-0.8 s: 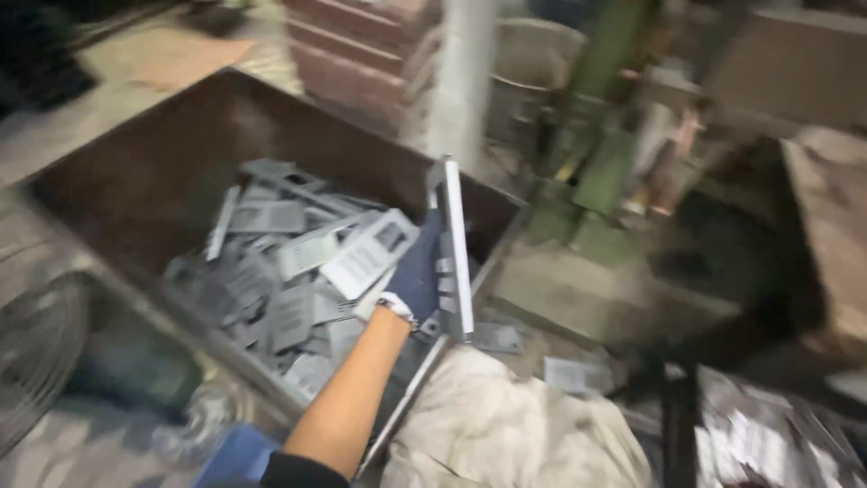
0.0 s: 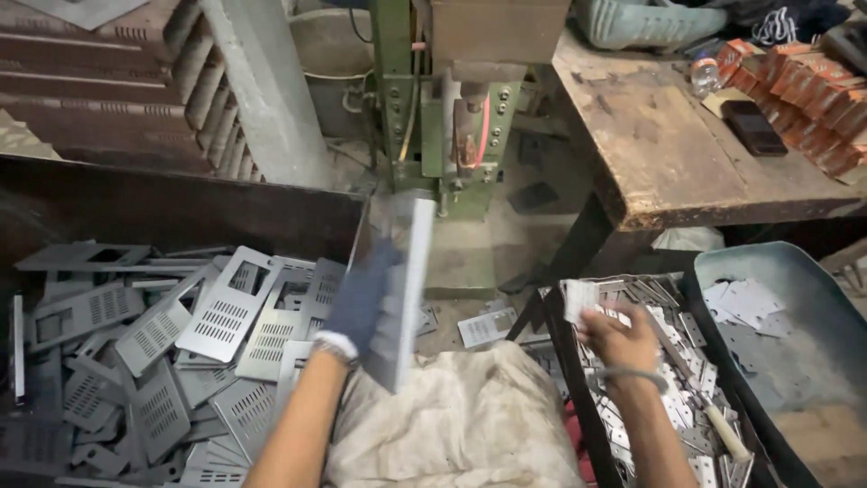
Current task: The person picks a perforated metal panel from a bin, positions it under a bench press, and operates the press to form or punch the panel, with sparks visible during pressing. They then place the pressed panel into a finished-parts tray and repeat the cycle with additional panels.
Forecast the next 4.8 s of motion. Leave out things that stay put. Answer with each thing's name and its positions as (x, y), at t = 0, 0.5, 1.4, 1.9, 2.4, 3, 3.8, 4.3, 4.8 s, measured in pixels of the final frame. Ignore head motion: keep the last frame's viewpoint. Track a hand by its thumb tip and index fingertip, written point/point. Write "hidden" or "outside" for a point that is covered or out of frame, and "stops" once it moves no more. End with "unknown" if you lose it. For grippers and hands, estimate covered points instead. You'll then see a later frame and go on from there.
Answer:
perforated grey metal panel: (402, 291) (460, 291) (467, 258) (447, 217) (440, 208) (442, 201) (426, 143) (434, 113) (432, 111)
small metal hinge: (580, 300) (485, 257) (497, 253) (489, 243) (478, 242) (481, 231) (469, 165) (471, 125) (474, 128)
left hand: (382, 244)/(399, 264) (457, 244)/(448, 258) (468, 241)/(458, 230) (445, 243)/(452, 231) (429, 234)/(436, 224) (430, 225)/(435, 212) (417, 157)/(412, 145) (426, 118)/(422, 113) (400, 111)/(401, 112)
right hand: (589, 317)/(600, 307) (491, 280)/(491, 274) (510, 258)/(508, 268) (504, 258)/(501, 245) (517, 260)/(507, 250) (520, 252)/(509, 242) (517, 179)/(511, 182) (516, 129)/(519, 142) (514, 131)/(510, 142)

